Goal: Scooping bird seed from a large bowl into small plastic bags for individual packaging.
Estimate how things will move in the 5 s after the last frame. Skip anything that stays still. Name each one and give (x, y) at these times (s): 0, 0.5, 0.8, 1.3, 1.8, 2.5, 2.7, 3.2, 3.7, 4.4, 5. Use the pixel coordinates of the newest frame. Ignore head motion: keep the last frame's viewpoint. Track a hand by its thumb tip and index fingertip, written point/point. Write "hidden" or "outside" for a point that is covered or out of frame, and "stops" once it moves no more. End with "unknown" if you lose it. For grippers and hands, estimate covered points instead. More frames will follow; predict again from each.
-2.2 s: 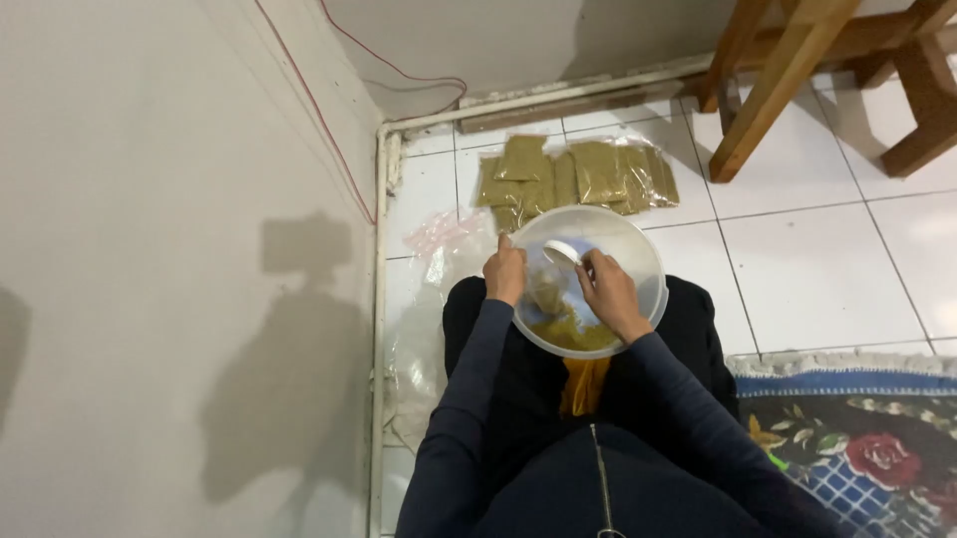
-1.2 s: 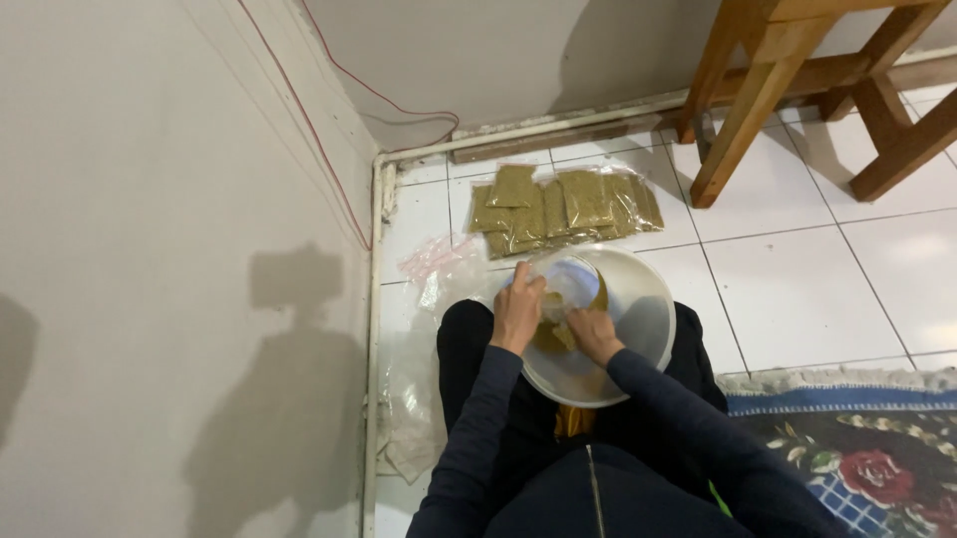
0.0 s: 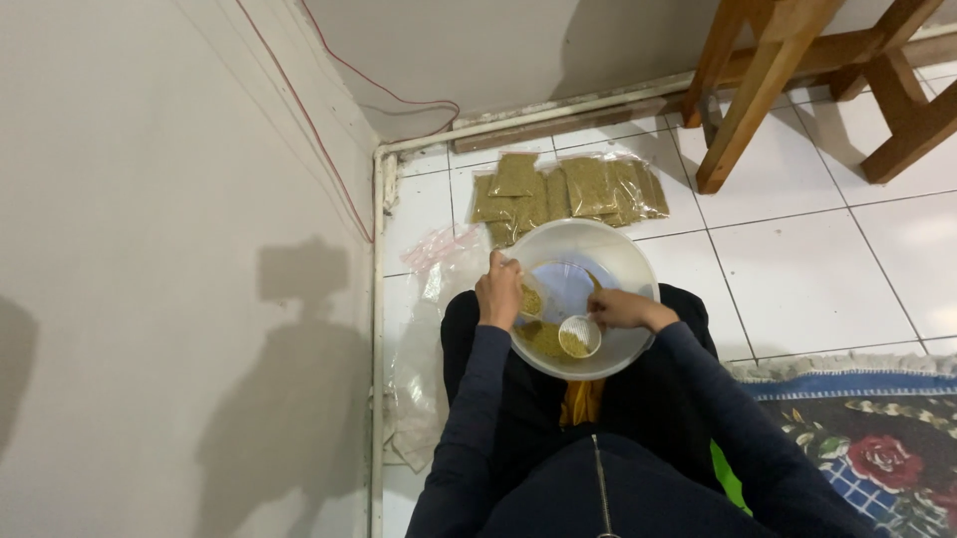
small white scoop: (579, 336) (559, 261) (560, 251) (553, 258) (563, 252) (556, 258) (552, 258) (554, 257) (565, 250) (577, 247) (560, 248)
clear zip bag with seed: (531, 294) (534, 296) (535, 296) (536, 293) (546, 288) (545, 286) (543, 286) (540, 288) (549, 285) (562, 282) (551, 280)
left hand: (519, 271)/(514, 273) (520, 269)/(514, 274) (521, 268)/(516, 276) (531, 268)/(522, 269) (544, 257)/(530, 263) (532, 258)/(523, 262) (530, 259)/(522, 263) (534, 260)/(526, 266) (541, 258)/(531, 262) (553, 257)/(543, 260) (540, 257)/(532, 260)
right hand: (588, 318)/(588, 318) (579, 260)/(580, 258) (582, 254)/(584, 254) (572, 262)/(578, 264) (585, 257)/(589, 260) (574, 268)/(579, 269) (570, 268)/(574, 269) (572, 269)/(577, 269) (582, 263)/(586, 263) (596, 260)/(600, 259) (580, 256)/(583, 251)

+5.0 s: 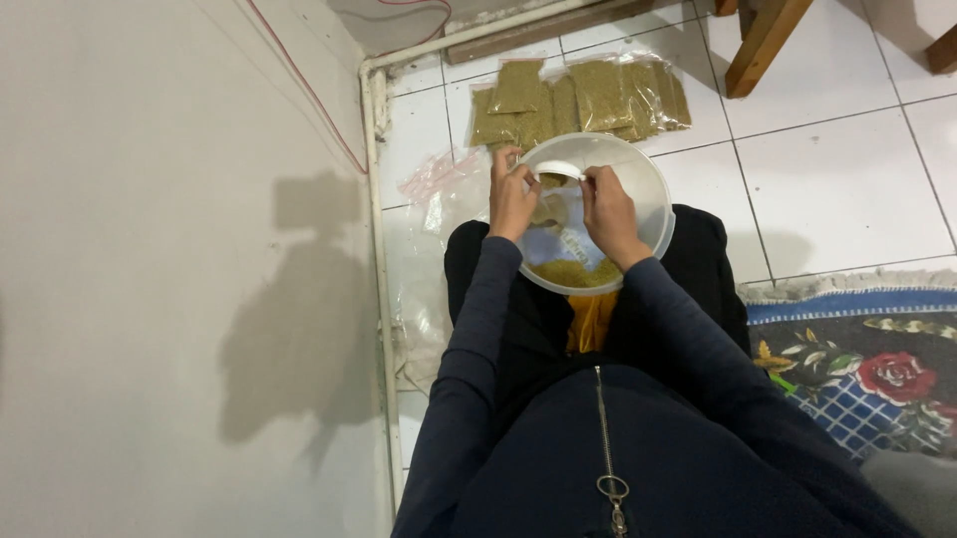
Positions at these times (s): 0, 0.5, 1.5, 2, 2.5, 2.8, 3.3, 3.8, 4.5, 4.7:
small white scoop: (558, 172) (558, 169) (558, 168) (582, 162) (582, 249) (581, 244) (591, 234) stops
clear zip bag with seed: (550, 208) (548, 208) (548, 206) (540, 207) (538, 207) (543, 208) (560, 204) (563, 183) (569, 193) (575, 197)
left hand: (538, 182)/(529, 186) (540, 180)/(528, 189) (537, 177)/(527, 188) (518, 175)/(515, 180) (517, 177)/(515, 178) (518, 178)/(519, 169) (549, 183)/(538, 191) (531, 164)/(523, 161) (541, 175)/(543, 173) (540, 176)/(541, 172)
right hand: (582, 180)/(585, 174) (585, 178)/(588, 173) (586, 178)/(587, 173) (602, 180)/(605, 175) (594, 234)/(598, 230) (592, 229)/(597, 221) (576, 192)/(580, 186) (594, 168)/(589, 164) (612, 169)/(612, 162) (616, 166)/(616, 160)

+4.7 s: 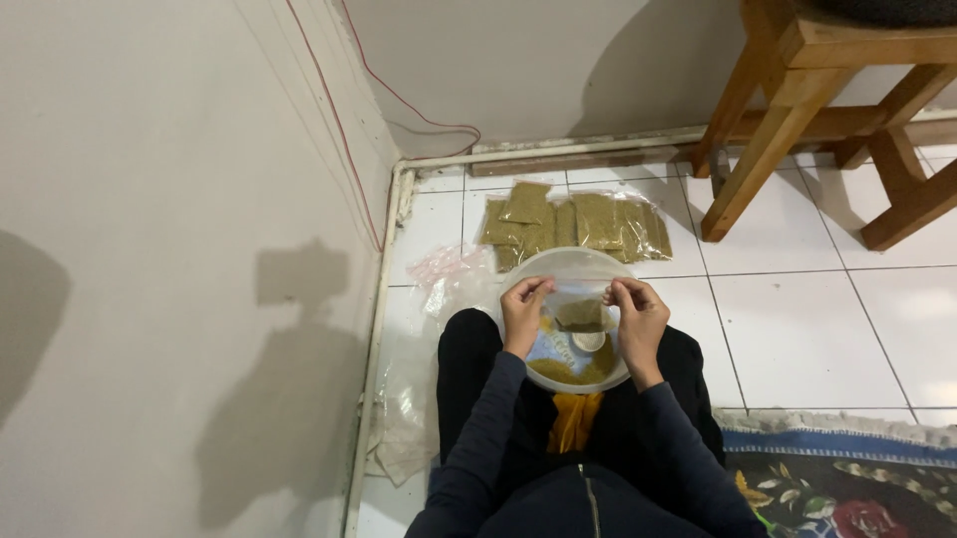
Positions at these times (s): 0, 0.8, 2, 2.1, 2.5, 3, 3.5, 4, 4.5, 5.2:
clear zip bag with seed: (579, 305) (585, 306) (573, 308) (573, 312) (571, 320) (583, 318) (581, 314) (582, 306) (557, 300) (570, 305)
left hand: (550, 282)/(552, 279) (562, 285)/(557, 280) (558, 292)/(555, 293) (558, 295)/(553, 293) (582, 300)/(580, 295) (576, 296)/(568, 296) (548, 293)/(537, 293) (553, 282)/(545, 285) (560, 282)/(556, 285) (549, 290)/(542, 297)
right hand: (615, 284)/(616, 279) (607, 284)/(606, 281) (593, 292)/(596, 288) (590, 295)/(593, 289) (587, 296)/(586, 295) (598, 295)/(599, 296) (602, 293)/(604, 294) (611, 278)/(614, 278) (567, 295)/(569, 282) (607, 296)/(622, 299)

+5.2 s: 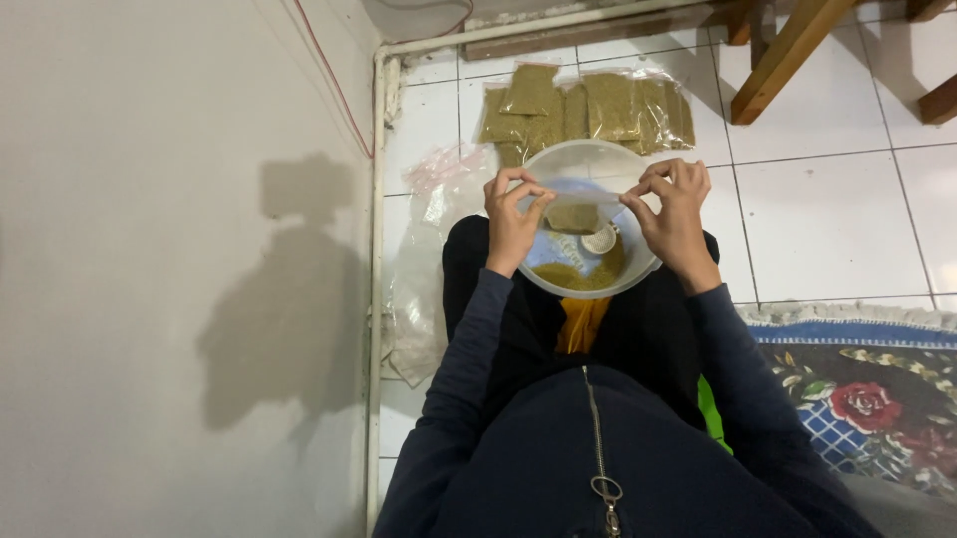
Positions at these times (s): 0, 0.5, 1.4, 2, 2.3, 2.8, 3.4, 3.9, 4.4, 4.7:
translucent plastic bowl: (588, 220) (588, 220) (588, 220) (588, 220) (588, 220) (588, 220) (588, 220) (588, 220) (588, 220) (691, 245)
clear zip bag with seed: (577, 209) (583, 210) (590, 204) (592, 214) (593, 211) (599, 208) (599, 124) (602, 135) (545, 105) (545, 105)
left hand: (554, 193)/(546, 201) (510, 177)/(520, 183) (518, 202)/(575, 185) (569, 236)/(585, 217) (568, 231)/(584, 219) (573, 221)/(593, 220) (571, 167)/(561, 183) (577, 171)/(581, 180) (472, 178)/(482, 182) (455, 213)/(440, 187)
right hand: (620, 196)/(636, 198) (613, 191)/(625, 194) (645, 108)/(649, 117) (619, 158)/(592, 165) (629, 164)/(603, 154) (625, 162)/(603, 161) (642, 80)/(618, 85) (641, 88)/(638, 81) (677, 107)/(672, 100) (771, 165)/(759, 151)

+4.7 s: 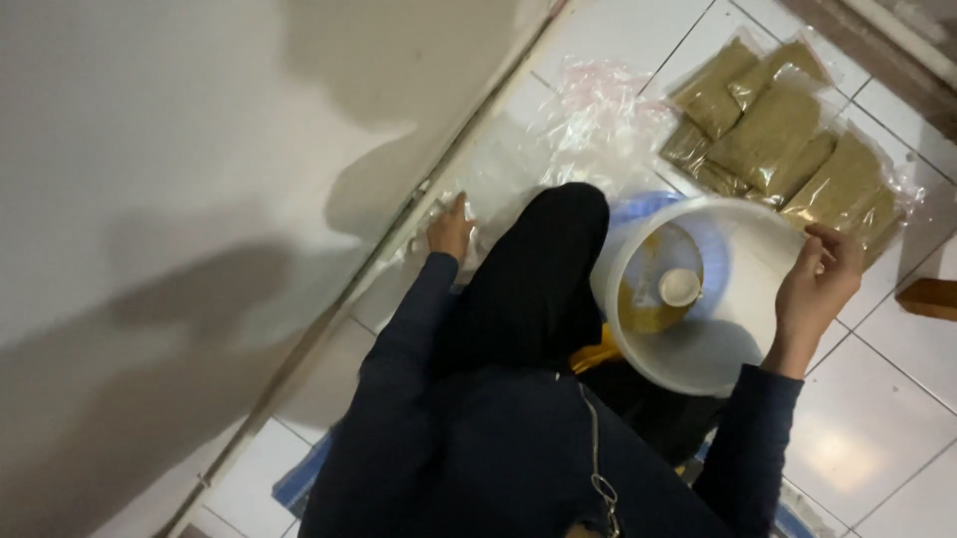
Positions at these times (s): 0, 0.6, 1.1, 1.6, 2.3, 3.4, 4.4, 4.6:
translucent plastic bowl: (710, 296) (669, 234) (608, 251) stops
empty clear zip bag: (467, 217) (498, 179) (567, 249) (609, 230) (607, 265) (607, 251) (598, 260) (595, 261)
left hand: (473, 222)/(463, 192) (483, 163)/(487, 163) (543, 233)/(552, 231) (554, 247)/(552, 226) (605, 255)/(599, 253) (598, 267)/(594, 272) (577, 266)/(582, 257) (565, 258)/(571, 262)
right hand: (819, 245)/(811, 229) (735, 243)/(726, 232) (632, 226)/(580, 231) (683, 215)/(670, 217) (619, 268)/(621, 262) (609, 270)/(630, 248) (615, 269)/(611, 263) (618, 270)/(622, 260)

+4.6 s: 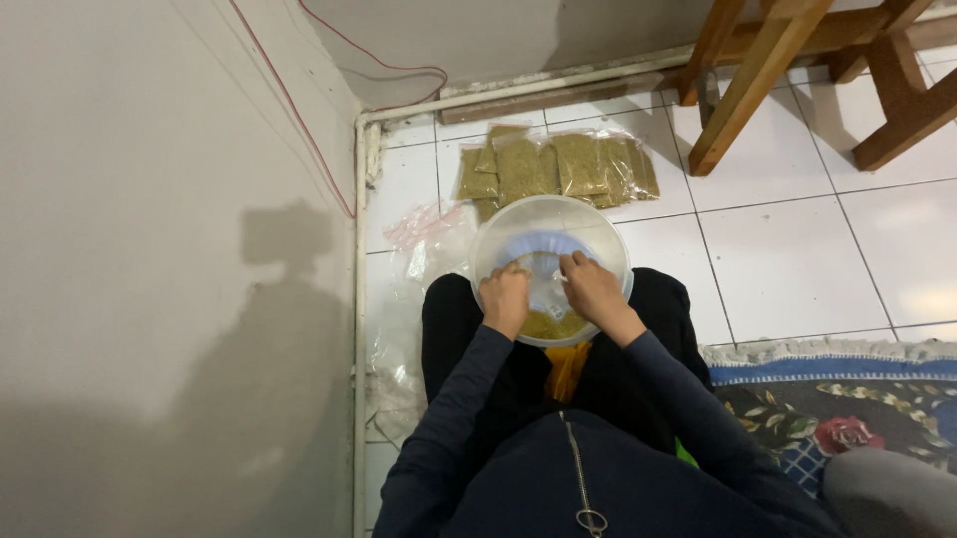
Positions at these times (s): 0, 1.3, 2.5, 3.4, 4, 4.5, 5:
translucent plastic bowl: (550, 271) (560, 266) (573, 283) (567, 268) (569, 273) (560, 281) (563, 287)
small white scoop: (545, 270) (545, 270) hidden hidden hidden (506, 317) (500, 303)
empty clear zip bag: (544, 281) (534, 243) (565, 263) (562, 249) (563, 250) (537, 259) (527, 270)
left hand: (519, 284)/(524, 287) (504, 237)/(506, 232) (544, 246)/(529, 244) (541, 236)/(535, 238) (543, 238)/(533, 244) (513, 249)/(508, 249) (508, 255)/(501, 264)
right hand: (566, 285)/(567, 275) (578, 274)/(582, 266) (569, 266)/(569, 257) (537, 290)/(543, 288) (521, 282)/(531, 290) (535, 308)/(541, 310) (551, 296)/(561, 300)

